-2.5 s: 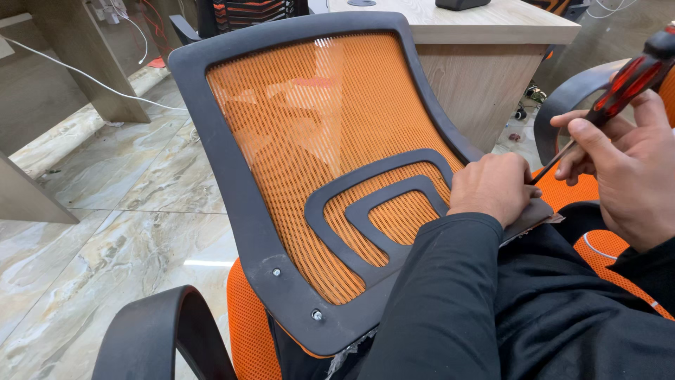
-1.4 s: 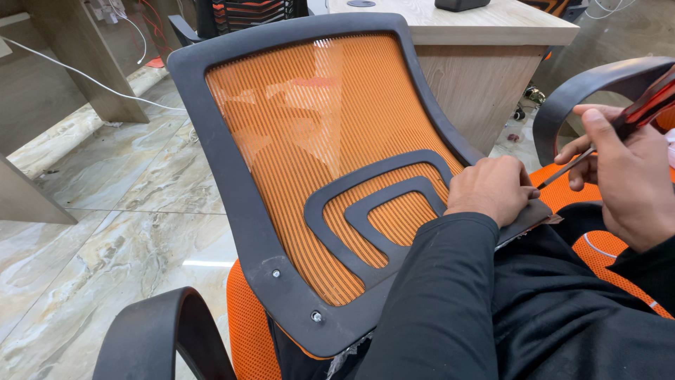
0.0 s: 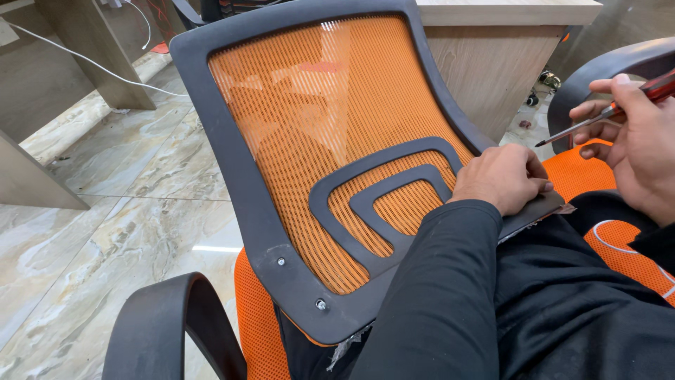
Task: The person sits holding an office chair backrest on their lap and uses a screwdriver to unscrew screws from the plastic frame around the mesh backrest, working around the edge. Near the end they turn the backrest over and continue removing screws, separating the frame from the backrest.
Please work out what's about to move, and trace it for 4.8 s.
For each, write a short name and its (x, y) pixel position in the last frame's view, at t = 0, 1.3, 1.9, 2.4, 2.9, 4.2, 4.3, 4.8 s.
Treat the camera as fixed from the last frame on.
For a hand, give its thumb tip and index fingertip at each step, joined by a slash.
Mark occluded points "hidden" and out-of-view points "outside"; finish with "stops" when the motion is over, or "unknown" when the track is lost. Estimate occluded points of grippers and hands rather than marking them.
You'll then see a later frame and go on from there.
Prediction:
left hand: (549, 191)/(540, 183) (518, 155)/(504, 147) (517, 156)/(502, 148) (516, 157)/(501, 148) (514, 156)/(501, 147) (519, 153)/(504, 146) (517, 154)/(504, 145) (504, 150)/(505, 147)
right hand: (623, 80)/(596, 88) (591, 90)/(563, 106) (593, 89)/(561, 105) (575, 101)/(552, 105) (583, 94)/(563, 96) (576, 100)/(561, 102) (574, 103)/(564, 94) (584, 119)/(632, 49)

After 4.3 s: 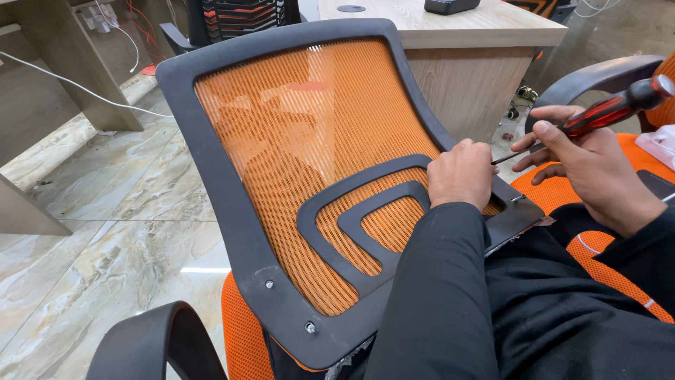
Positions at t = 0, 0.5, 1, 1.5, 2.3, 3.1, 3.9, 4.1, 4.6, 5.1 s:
red and black screwdriver: (585, 121) (586, 121) (585, 114) (581, 110) (578, 111) (570, 102) (565, 101) (565, 101) (561, 101) (552, 101)
right hand: (541, 125)/(533, 116) (552, 139)/(589, 75) (557, 128)/(583, 70) (559, 126)/(590, 68) (551, 127)/(591, 67) (544, 124)/(577, 73) (552, 116)/(563, 85) (544, 117)/(564, 80) (541, 119)/(564, 79) (536, 122)/(565, 73)

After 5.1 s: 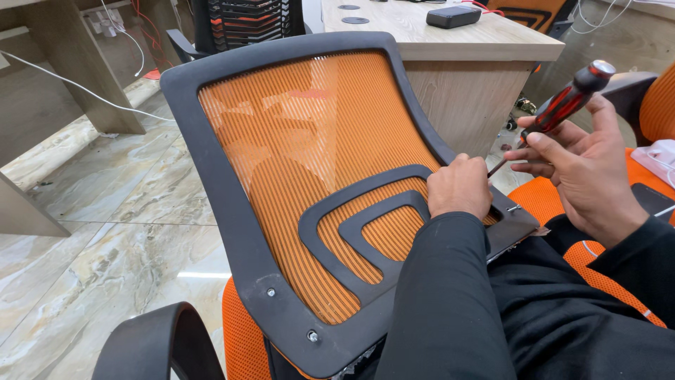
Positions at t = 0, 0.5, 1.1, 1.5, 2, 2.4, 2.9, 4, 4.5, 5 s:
red and black screwdriver: (552, 116) (563, 120) (564, 126) (566, 124) (566, 125) (569, 128) (570, 121) (560, 121) (570, 128) (567, 126)
right hand: (535, 136)/(564, 89) (544, 138)/(581, 82) (538, 146)/(568, 89) (544, 142)/(568, 92) (541, 147)/(573, 88) (542, 147)/(577, 86) (556, 140)/(586, 87) (540, 142)/(575, 84) (539, 143)/(575, 86) (543, 142)/(586, 88)

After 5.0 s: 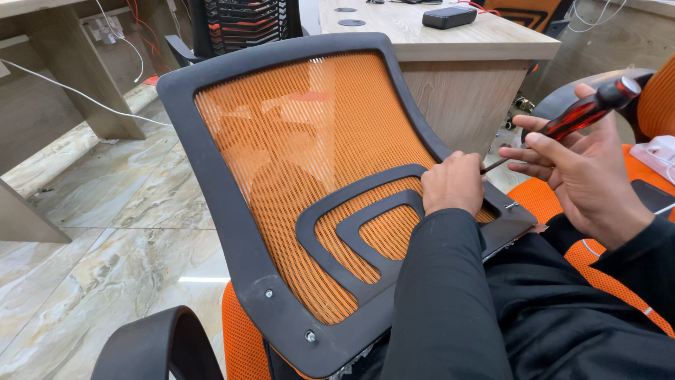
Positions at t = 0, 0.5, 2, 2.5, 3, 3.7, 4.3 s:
red and black screwdriver: (562, 125) (565, 124) (573, 131) (568, 148) (533, 166) (525, 168) (513, 157)
left hand: (484, 178)/(479, 169) (477, 185)/(476, 174) (480, 181)/(474, 172) (433, 179)/(434, 171) (407, 170)/(410, 150) (480, 201)/(480, 186) (471, 193)/(471, 186)
right hand: (539, 141)/(581, 86) (545, 138)/(568, 107) (545, 138)/(576, 112) (549, 137)/(546, 123) (530, 156)/(518, 136) (514, 162)/(502, 148) (517, 165)/(516, 123)

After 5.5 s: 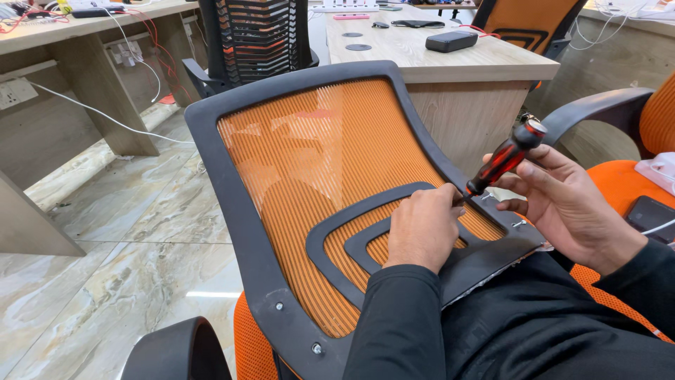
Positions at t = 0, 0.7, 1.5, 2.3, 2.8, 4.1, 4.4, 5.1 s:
left hand: (462, 207)/(455, 202) (480, 212)/(463, 211) (474, 217)/(470, 211) (478, 214)/(461, 215) (481, 216)/(462, 210) (481, 217)/(465, 211) (477, 214)/(473, 206) (475, 211)/(473, 202)
right hand: (525, 167)/(513, 155) (523, 168)/(517, 156) (534, 160)/(518, 149) (526, 165)/(513, 155) (523, 171)/(507, 151) (535, 163)/(512, 155) (533, 160)/(511, 154) (536, 154)/(516, 143)

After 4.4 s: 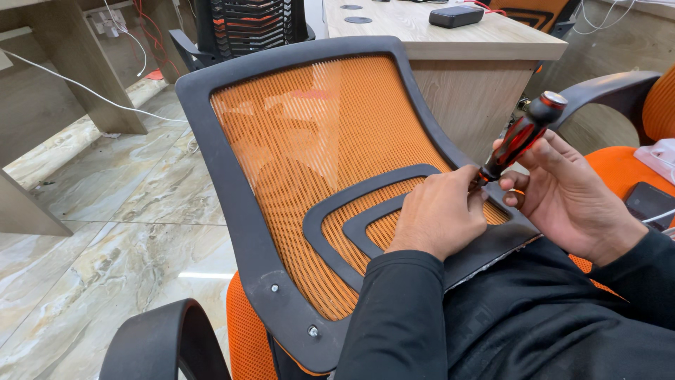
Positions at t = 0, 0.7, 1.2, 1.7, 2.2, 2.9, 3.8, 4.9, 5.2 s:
right hand: (543, 140)/(520, 134) (547, 134)/(526, 122) (535, 143)/(521, 131) (535, 148)/(526, 135) (540, 142)/(529, 130) (557, 136)/(537, 135) (553, 131)/(524, 130) (558, 134)/(519, 130) (541, 138)/(526, 134)

